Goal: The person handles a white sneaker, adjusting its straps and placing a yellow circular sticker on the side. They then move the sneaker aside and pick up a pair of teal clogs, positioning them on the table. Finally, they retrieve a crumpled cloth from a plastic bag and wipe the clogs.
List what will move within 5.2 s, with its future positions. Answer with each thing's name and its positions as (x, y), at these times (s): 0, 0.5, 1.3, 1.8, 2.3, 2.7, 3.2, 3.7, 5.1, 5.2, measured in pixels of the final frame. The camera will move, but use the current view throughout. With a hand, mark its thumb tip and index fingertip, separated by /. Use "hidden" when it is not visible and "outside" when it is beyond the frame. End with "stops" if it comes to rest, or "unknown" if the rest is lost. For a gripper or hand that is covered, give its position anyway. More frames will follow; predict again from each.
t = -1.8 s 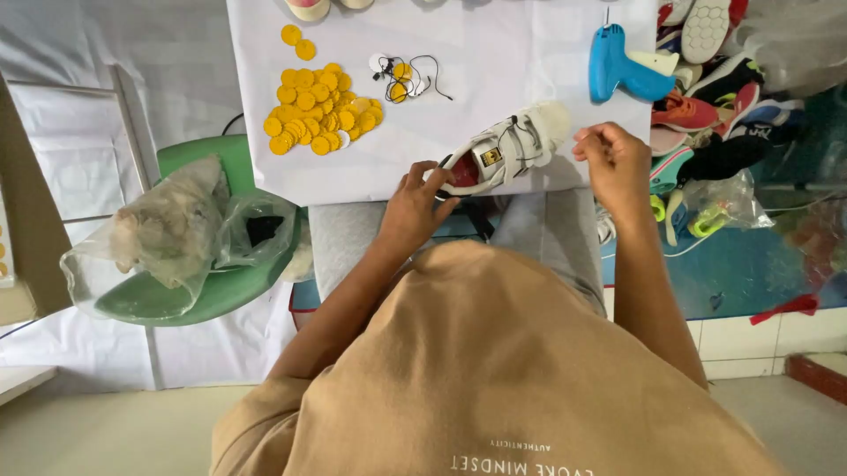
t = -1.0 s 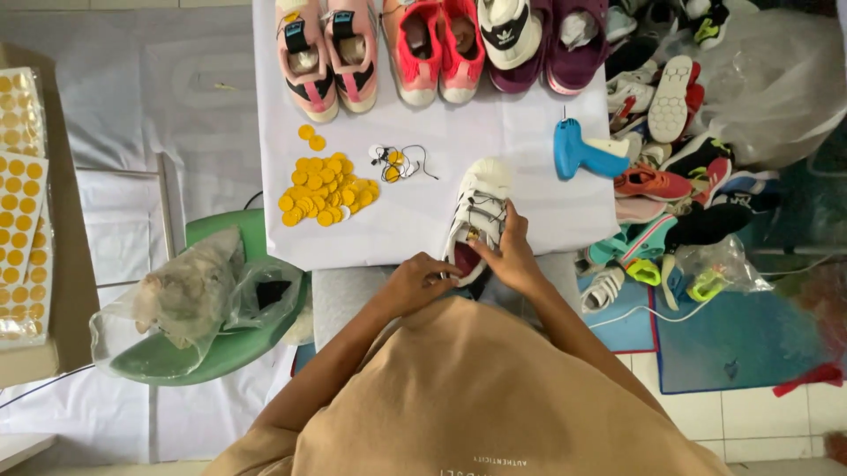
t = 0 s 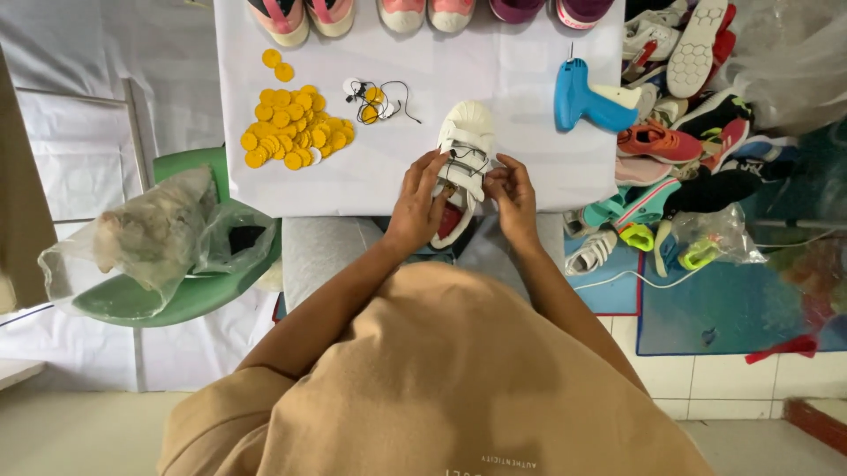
left hand: (444, 189)/(447, 153) (448, 189)/(452, 152) (451, 203)/(455, 169) stops
right hand: (488, 179)/(499, 155) (491, 171)/(496, 148) (496, 151)/(490, 143) (494, 169)/(474, 144) (492, 166)/(486, 128) (483, 174)/(491, 146) (467, 171)/(481, 130) (472, 174)/(503, 129) stops

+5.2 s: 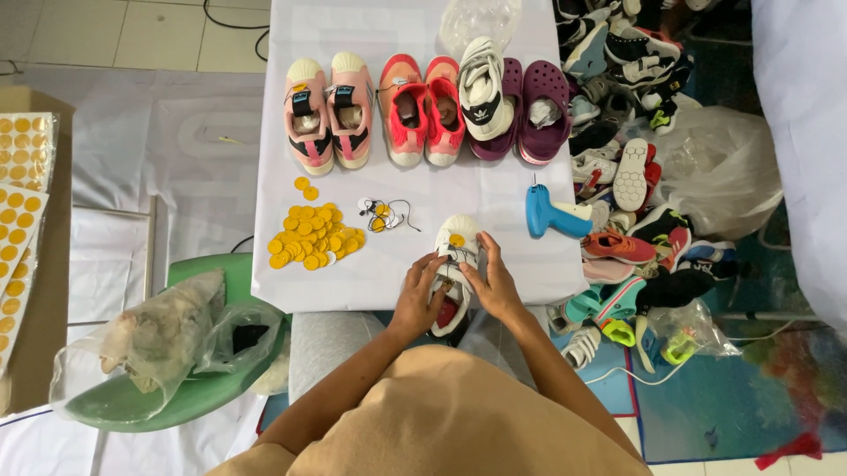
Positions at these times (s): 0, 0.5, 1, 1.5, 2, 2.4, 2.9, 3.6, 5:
white sneaker with velcro straps: (454, 271) (456, 270) (456, 270) (454, 271) (451, 267) (455, 250) (463, 247) (463, 252) (456, 246)
left hand: (444, 288)/(447, 256) (445, 288)/(448, 256) (445, 288)/(448, 255) (445, 288)/(446, 255) (433, 272)/(443, 248) (443, 264)/(429, 232) (417, 273)/(423, 264) (416, 283)/(425, 278) (427, 280)/(429, 253)
right hand: (463, 262)/(483, 230) (464, 262)/(484, 232) (464, 263)/(485, 231) (464, 264)/(483, 234) (458, 290)/(480, 261) (451, 293)/(479, 257) (467, 276)/(486, 253) (472, 279)/(486, 258) (464, 278)/(475, 257)

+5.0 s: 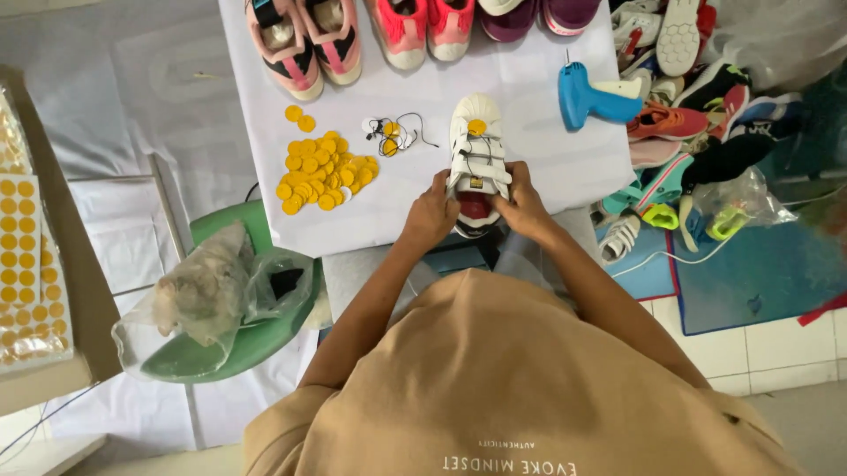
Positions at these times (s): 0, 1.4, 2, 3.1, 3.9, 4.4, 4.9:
white sneaker with velcro straps: (476, 161) (467, 157) (467, 155) (464, 168) (450, 174) stops
left hand: (450, 203)/(447, 173) (510, 172)/(506, 154) (505, 168)/(500, 158) (480, 177)/(480, 180) (415, 160)/(421, 159) (391, 170)/(394, 167) (428, 180)/(426, 168)
right hand: (490, 196)/(499, 170) (499, 203)/(494, 172) (496, 198)/(496, 175) (479, 208)/(490, 172) (478, 203)/(483, 179) stops

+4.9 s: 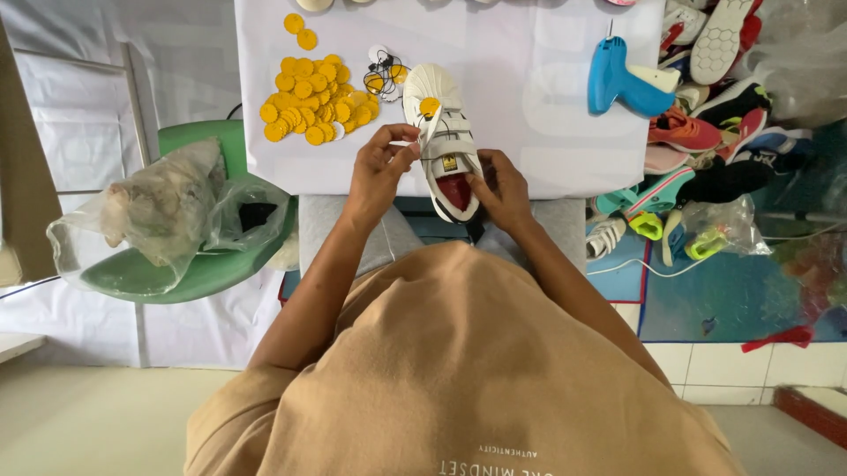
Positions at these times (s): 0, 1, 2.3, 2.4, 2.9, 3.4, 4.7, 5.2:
left hand: (416, 148)/(416, 133) (425, 157)/(420, 143) (426, 164)/(416, 145) (428, 166)/(417, 146) (428, 167)/(416, 145) stops
right hand: (469, 177)/(475, 158) (449, 156)/(457, 142) (450, 180)/(442, 159) (449, 181)/(443, 156) (440, 185)/(435, 157) (440, 189)/(435, 160) stops

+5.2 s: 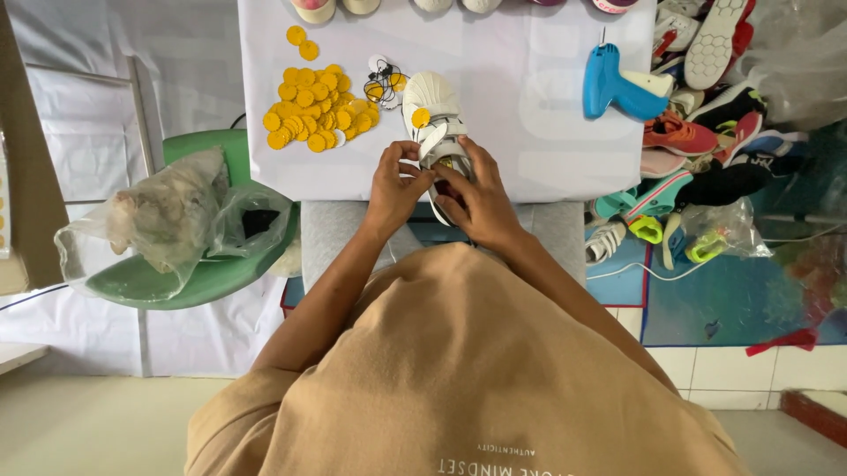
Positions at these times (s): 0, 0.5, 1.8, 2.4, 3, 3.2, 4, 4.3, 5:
white sneaker with velcro straps: (438, 144) (439, 145) (469, 132) stops
left hand: (433, 176)/(419, 153) (429, 173)/(405, 141) (449, 171)/(447, 138) (460, 173)/(443, 140) (457, 159)/(455, 135) (457, 162)/(459, 135) stops
right hand: (437, 197)/(433, 166) (456, 164)/(461, 153) (466, 156)/(480, 150) (467, 156)/(481, 148) (475, 133)/(488, 110) (469, 124)/(473, 75) (468, 115)/(464, 108) (483, 144)/(478, 141) (484, 162)/(477, 151)

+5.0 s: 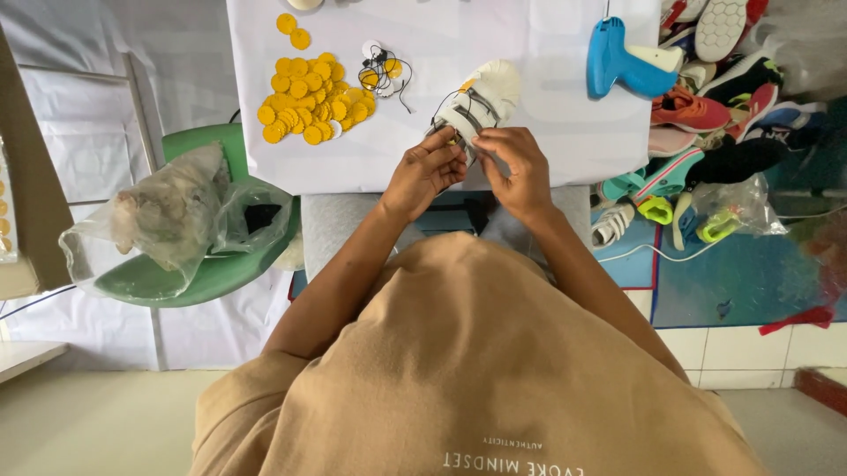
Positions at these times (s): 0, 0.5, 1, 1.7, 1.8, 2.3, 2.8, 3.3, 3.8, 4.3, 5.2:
left hand: (454, 149)/(456, 129) (452, 149)/(456, 137) (455, 147)/(456, 130) (456, 151)/(463, 132) (457, 151)/(464, 142) (458, 149)/(457, 141) (459, 149)/(458, 144) (467, 146)/(460, 154) (466, 145)/(462, 152) (462, 143)/(462, 147) (445, 202)/(430, 181)
right hand: (481, 150)/(473, 139) (468, 179)/(467, 144) (474, 170)/(471, 140) (485, 110)/(475, 86) (492, 120)/(486, 98) (484, 135)/(486, 115) (497, 121)/(487, 117) (503, 108)/(493, 108) (495, 129)/(487, 116) (470, 167)/(483, 125) (488, 160)/(498, 121)

